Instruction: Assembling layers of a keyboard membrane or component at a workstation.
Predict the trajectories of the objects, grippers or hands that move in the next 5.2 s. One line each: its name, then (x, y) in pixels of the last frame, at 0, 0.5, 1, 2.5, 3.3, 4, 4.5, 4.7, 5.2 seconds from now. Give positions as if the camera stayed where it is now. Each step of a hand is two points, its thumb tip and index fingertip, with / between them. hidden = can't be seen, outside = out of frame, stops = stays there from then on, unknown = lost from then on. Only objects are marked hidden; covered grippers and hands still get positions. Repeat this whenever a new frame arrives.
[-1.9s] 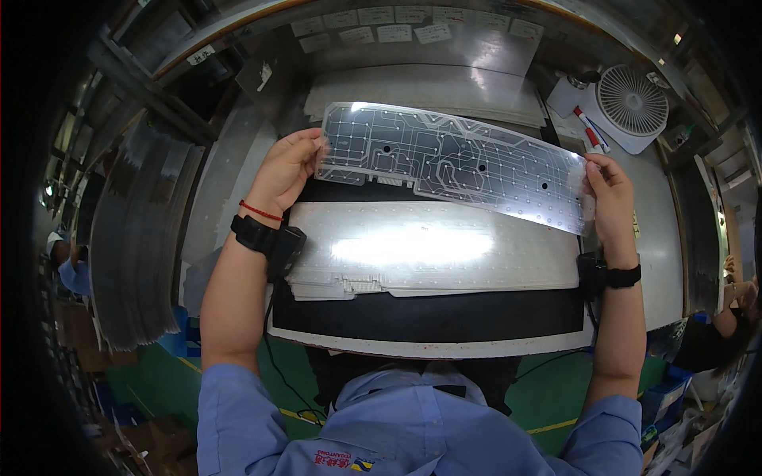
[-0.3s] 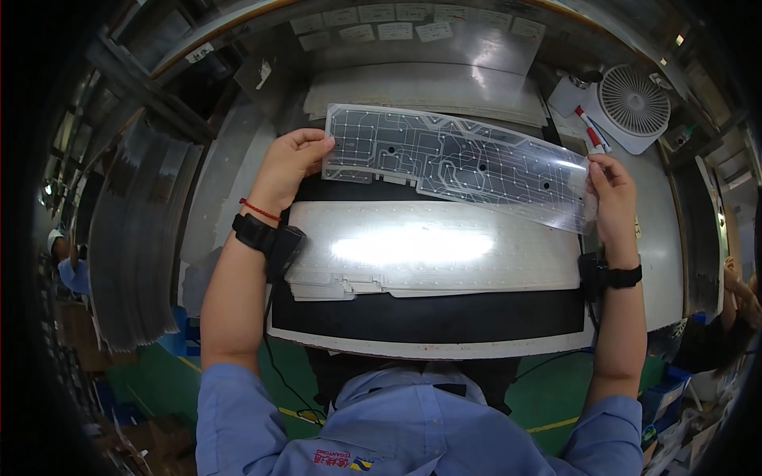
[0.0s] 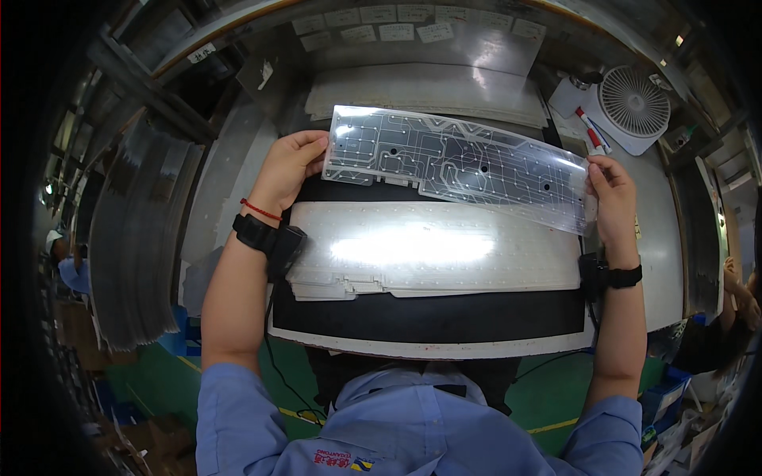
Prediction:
left hand: (324, 138)/(333, 136) (331, 141)/(340, 151) (323, 140)/(334, 147) (331, 145)/(338, 152) (325, 141)/(335, 150) (323, 143)/(333, 149) (326, 139)/(338, 146) stops

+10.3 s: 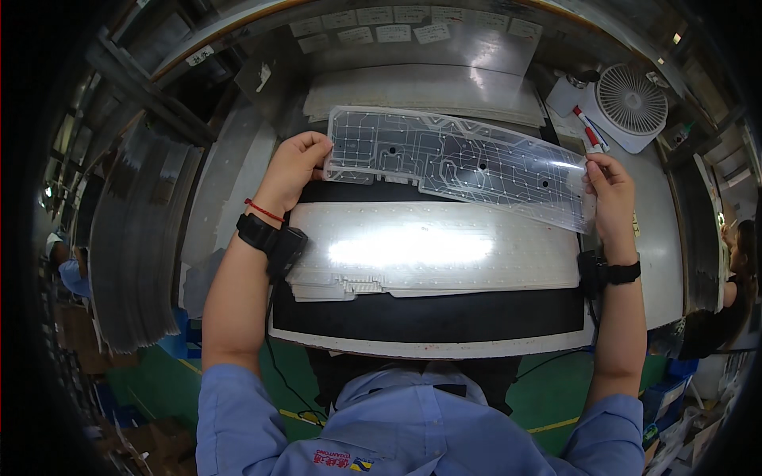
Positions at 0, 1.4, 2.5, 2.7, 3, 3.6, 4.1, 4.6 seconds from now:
clear keyboard membrane sheet: (456, 159) (456, 160) (456, 160) (449, 157) (451, 153) (431, 93) stops
clear keyboard membrane sheet: (433, 246) (433, 246) (433, 246) (433, 246) (433, 246) (433, 246) (437, 242) (448, 194)
left hand: (325, 140)/(334, 148) (329, 143)/(333, 151) (329, 138)/(337, 146) (318, 132)/(327, 139) (315, 133)/(325, 136) (294, 123)/(305, 119) (307, 129)/(321, 130) (321, 139)/(336, 149)

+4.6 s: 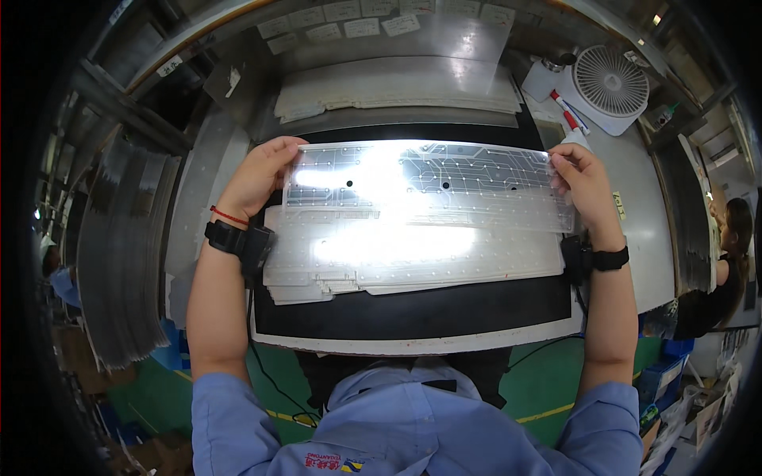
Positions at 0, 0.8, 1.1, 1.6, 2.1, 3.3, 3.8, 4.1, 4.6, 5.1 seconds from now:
clear keyboard membrane sheet: (425, 186) (420, 175) (419, 174) (418, 173) (421, 174) (420, 170) (420, 162) (423, 163) (422, 160) (429, 165)
left hand: (291, 139)/(307, 148) (282, 137)/(290, 137) (281, 136)/(289, 137) (280, 134)/(287, 136) (281, 135)/(290, 136) (281, 135)/(288, 137) (277, 135)/(284, 138) (280, 136)/(287, 138) (280, 136)/(287, 139) (288, 137)/(305, 133)
right hand: (555, 157)/(549, 156) (545, 174)/(546, 143) (547, 181)/(545, 143) (545, 183)/(542, 144) (547, 181)/(545, 145) (545, 166)/(547, 144) (575, 142)/(567, 131) (554, 155)/(554, 138) (571, 143)/(563, 131) (568, 151)/(564, 141)

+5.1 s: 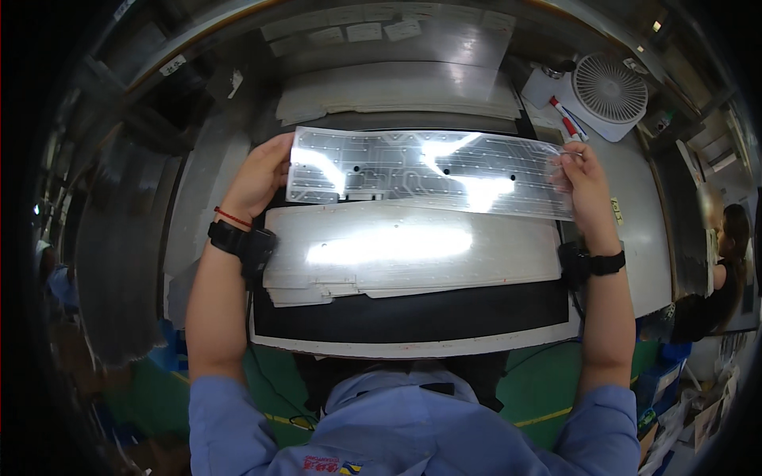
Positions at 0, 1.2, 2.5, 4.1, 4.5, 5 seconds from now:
clear keyboard membrane sheet: (429, 170) (394, 91) stops
clear keyboard membrane sheet: (412, 249) (416, 231) (415, 226) (416, 226) (414, 222) (419, 204)
left hand: (290, 140)/(306, 137) (323, 208)/(326, 203) (319, 206)/(319, 207) (322, 203)/(318, 206) (323, 185)/(316, 200) (288, 140)/(296, 155)
right hand: (565, 158)/(562, 148) (534, 193)/(529, 177) (538, 183)/(533, 168) unknown

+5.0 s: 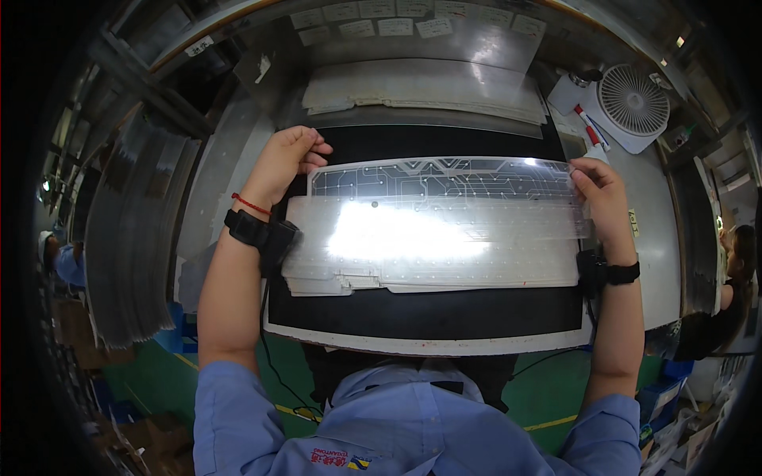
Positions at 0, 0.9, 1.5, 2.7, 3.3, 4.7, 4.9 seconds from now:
clear keyboard membrane sheet: (443, 202) (453, 155) (425, 88) stops
clear keyboard membrane sheet: hidden (433, 242) (433, 242) (444, 223) stops
left hand: (315, 128)/(322, 144) (319, 133)/(329, 135) (295, 119)/(306, 122) (364, 200)/(361, 198) (367, 198)/(363, 198) stops
right hand: (575, 173)/(570, 163) (590, 161)/(584, 151) (561, 194)/(558, 172) (566, 185)/(561, 170) stops

